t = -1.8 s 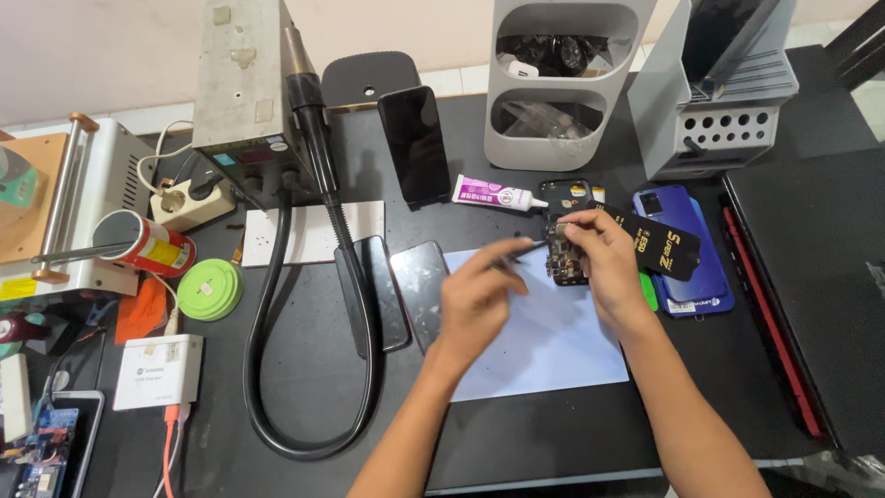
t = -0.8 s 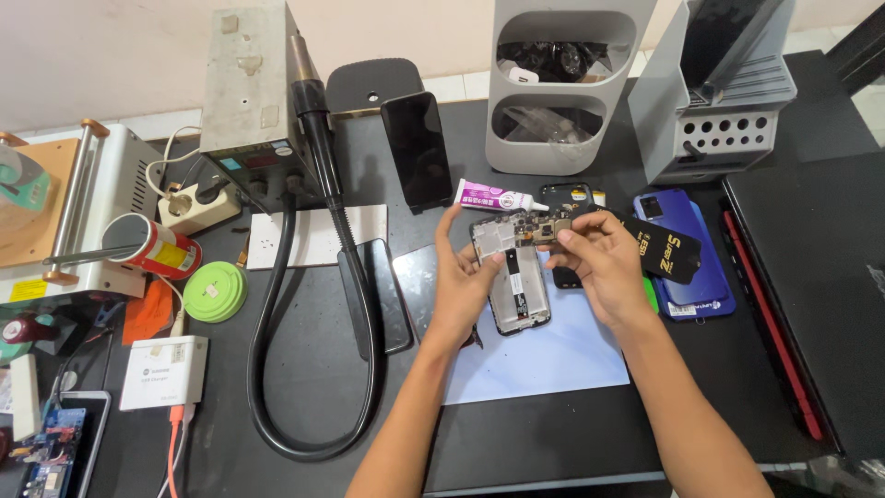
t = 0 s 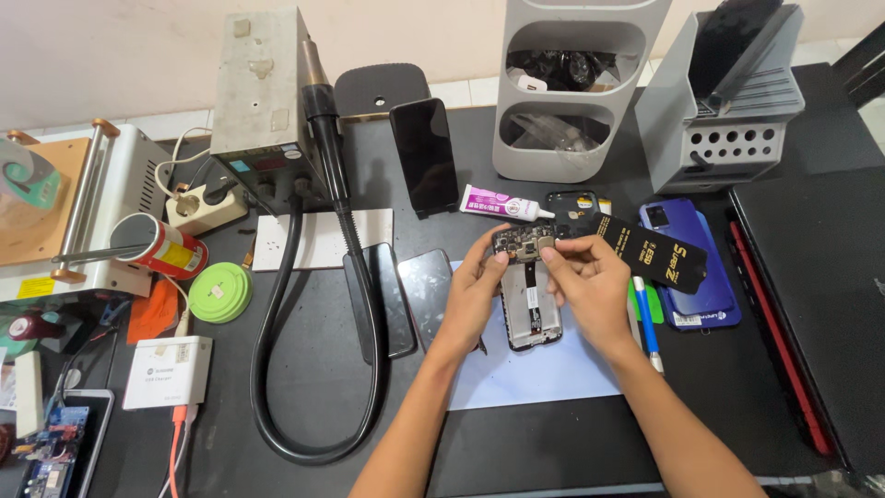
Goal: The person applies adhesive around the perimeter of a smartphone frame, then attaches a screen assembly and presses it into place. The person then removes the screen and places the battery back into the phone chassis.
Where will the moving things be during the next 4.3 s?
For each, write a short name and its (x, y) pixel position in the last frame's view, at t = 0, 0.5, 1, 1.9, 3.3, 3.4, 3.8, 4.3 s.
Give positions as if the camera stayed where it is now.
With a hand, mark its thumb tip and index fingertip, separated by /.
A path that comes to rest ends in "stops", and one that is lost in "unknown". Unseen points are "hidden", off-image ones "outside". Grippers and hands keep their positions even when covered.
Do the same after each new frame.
silver smartphone chassis: (527, 290) (527, 289) (525, 290) (529, 303) (479, 272) (482, 266) (489, 257) (497, 244)
phone motherboard: (523, 243) (521, 243) (515, 244) (525, 254) (468, 226) (471, 222) (470, 214) (482, 200)
black plastic speaker module: hidden hidden hidden hidden (571, 253) (570, 250) (571, 226) (553, 253)
left hand: (504, 254)/(509, 229) (503, 254)/(508, 229) (498, 252)/(505, 227) (509, 260)/(518, 237) (455, 244)/(470, 230) (462, 250)/(474, 228) (483, 261)/(475, 228) (492, 281)/(489, 224)
right hand: (548, 255)/(555, 250) (547, 254)/(550, 246) (548, 253)/(550, 244) (551, 254)/(544, 253) (565, 260)/(574, 245) (565, 258)/(572, 246) (582, 236)/(583, 226) (556, 259)/(565, 235)

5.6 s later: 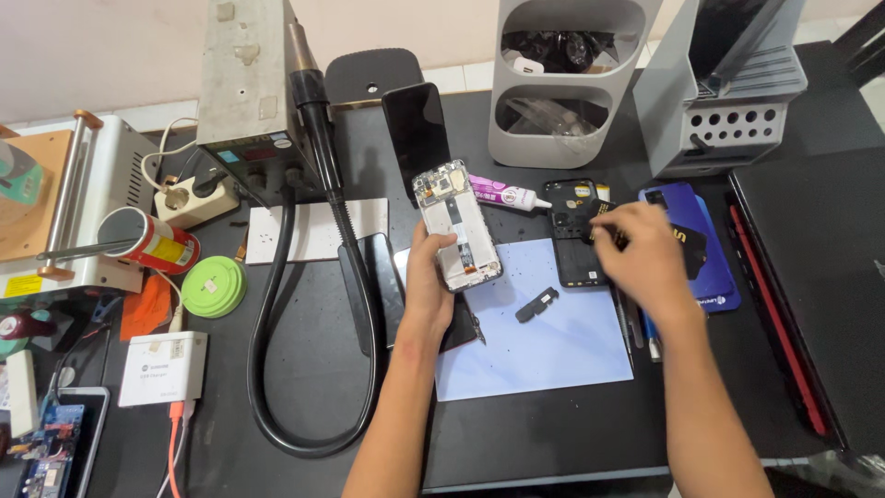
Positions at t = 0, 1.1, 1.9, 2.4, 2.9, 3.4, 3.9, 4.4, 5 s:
silver smartphone chassis: (456, 225) (454, 226) (447, 223) (446, 223) (467, 225) (485, 223) (494, 225) (493, 224) (483, 221)
phone motherboard: (441, 183) (438, 183) (433, 181) (431, 180) (453, 183) (471, 181) (483, 181) (480, 180) (466, 179)
black screen protector with gold lettering: (669, 241) (679, 202) (663, 230) stops
small charging port board: (477, 328) (477, 328) (477, 328) (478, 329) (525, 271) (519, 264) (513, 278) (514, 275) (513, 269)
left hand: (450, 239)/(448, 205) (446, 237)/(447, 205) (429, 234)/(434, 205) (427, 229)/(437, 203) (453, 236)/(457, 206) (481, 265)/(477, 204) (495, 275)/(478, 203) (504, 279)/(480, 206) (498, 273)/(470, 204)
right hand: (596, 238)/(594, 225) (703, 193)/(708, 188) (607, 223)/(608, 215) (482, 354)/(485, 322) (534, 283)/(535, 276) (534, 276)/(529, 266) (528, 281)/(522, 274) (530, 278)/(523, 263) (528, 282)/(528, 259)

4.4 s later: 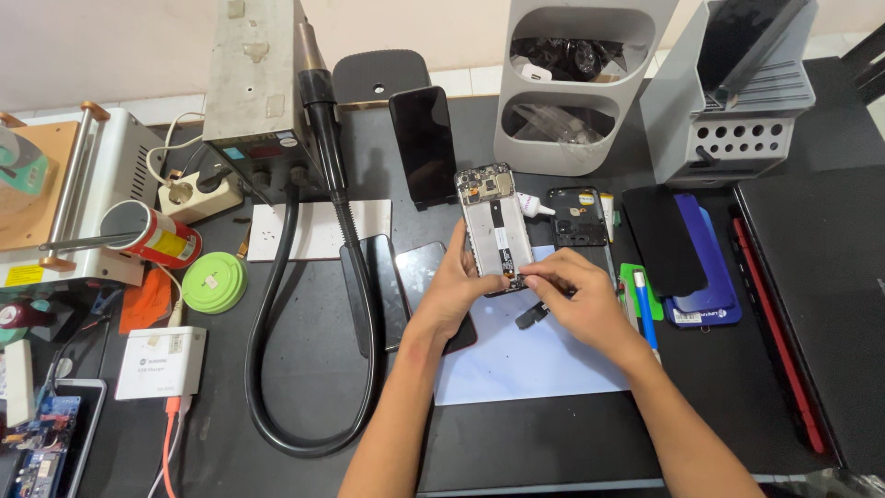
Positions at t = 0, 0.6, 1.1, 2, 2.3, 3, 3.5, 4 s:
phone motherboard: (484, 184) (469, 182) (472, 183) (484, 184) (486, 182) (476, 185) (480, 185) (462, 184)
left hand: (505, 284)/(483, 210) (498, 277)/(472, 208) (498, 279)/(474, 208) (515, 287)/(487, 209) (516, 291)/(491, 209) (494, 266)/(478, 214) (505, 265)/(482, 218) (496, 265)/(471, 210)
right hand: (530, 284)/(524, 269) (528, 288)/(529, 265) (530, 284)/(526, 268) (536, 275)/(538, 249) (535, 275)/(539, 250) (530, 278)/(533, 248) (524, 286)/(520, 273) (595, 241)/(597, 223)

